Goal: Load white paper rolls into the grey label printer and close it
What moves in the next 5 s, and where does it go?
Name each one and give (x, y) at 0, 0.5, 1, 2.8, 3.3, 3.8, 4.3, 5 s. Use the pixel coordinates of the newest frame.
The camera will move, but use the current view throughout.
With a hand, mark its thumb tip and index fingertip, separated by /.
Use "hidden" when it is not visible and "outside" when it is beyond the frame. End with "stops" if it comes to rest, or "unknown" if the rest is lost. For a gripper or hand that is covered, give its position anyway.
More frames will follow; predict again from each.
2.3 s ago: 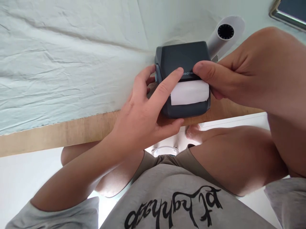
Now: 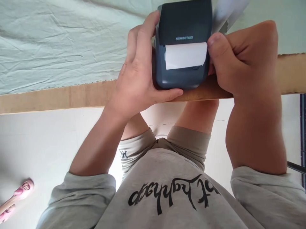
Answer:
grey label printer: (183, 46) (183, 48) (182, 48) stops
white paper roll with wide black core: (229, 11) (229, 11) (229, 11) (229, 11) (228, 7) (245, 18) (242, 18) (248, 15)
white paper roll with narrow core: (185, 55) (185, 55) (185, 55) outside hidden hidden hidden hidden
left hand: (169, 103)/(165, 21) (176, 96)/(164, 38) (173, 93)/(170, 45) (172, 81)/(163, 44) (173, 81)/(163, 43) (173, 82)/(163, 43) stops
right hand: (205, 38)/(214, 76) (203, 40)/(219, 49) (192, 40)/(218, 53) (246, 11)/outside (213, 34)/outside (220, 32)/outside (219, 39)/outside (222, 33)/outside

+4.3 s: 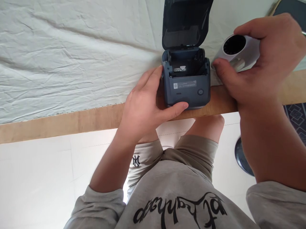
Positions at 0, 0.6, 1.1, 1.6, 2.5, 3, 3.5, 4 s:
white paper roll with wide black core: (234, 53) (237, 49) (240, 50) (223, 47) (192, 44) (186, 62) (189, 72) (191, 84)
left hand: (183, 103)/(171, 70) (182, 103)/(170, 69) (186, 104)/(171, 69) (185, 101)/(173, 68) (185, 102)/(167, 68) (181, 103)/(165, 52) (184, 103)/(186, 84) (183, 103)/(184, 87)
right hand: (218, 67)/(227, 37) (220, 63)/(231, 37) (230, 57)/(231, 29) unknown

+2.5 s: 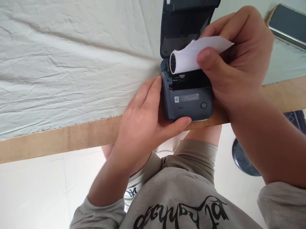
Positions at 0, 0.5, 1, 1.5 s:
white paper roll with wide black core: (195, 57) (189, 76) (191, 84) (193, 96)
left hand: (187, 115)/(166, 78) (183, 116)/(165, 63) (186, 117)/(187, 96) (186, 117)/(185, 98)
right hand: (201, 51)/(209, 54) (198, 81)/(195, 76) (225, 46)/(214, 43) (221, 47)/(203, 31)

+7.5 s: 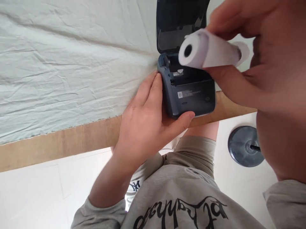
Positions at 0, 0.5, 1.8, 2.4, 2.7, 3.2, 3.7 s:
white paper roll with narrow core: (208, 50) (188, 70) (196, 91) stops
left hand: (192, 112)/(172, 73) (191, 113)/(169, 73) (187, 116)/(191, 97) (187, 116)/(184, 77) (187, 117)/(182, 75) (192, 123)/(169, 74) (194, 120)/(171, 68)
right hand: (204, 64)/(204, 30) (208, 58)/(197, 62) (220, 85)/(209, 56) (218, 88)/(199, 59) (221, 89)/(196, 62) (218, 87)/(201, 44) (220, 83)/(199, 48)

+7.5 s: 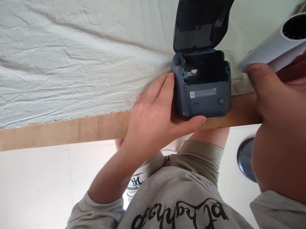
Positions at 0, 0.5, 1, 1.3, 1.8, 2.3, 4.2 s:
white paper roll with wide black core: hidden hidden (200, 70) (202, 72) (207, 80) (211, 91) (203, 76)
left hand: (200, 115)/(185, 77) (202, 117)/(183, 77) (203, 116)/(179, 76) (199, 115)/(187, 65) (200, 115)/(202, 95) (198, 114)/(201, 94) (198, 112)/(183, 70)

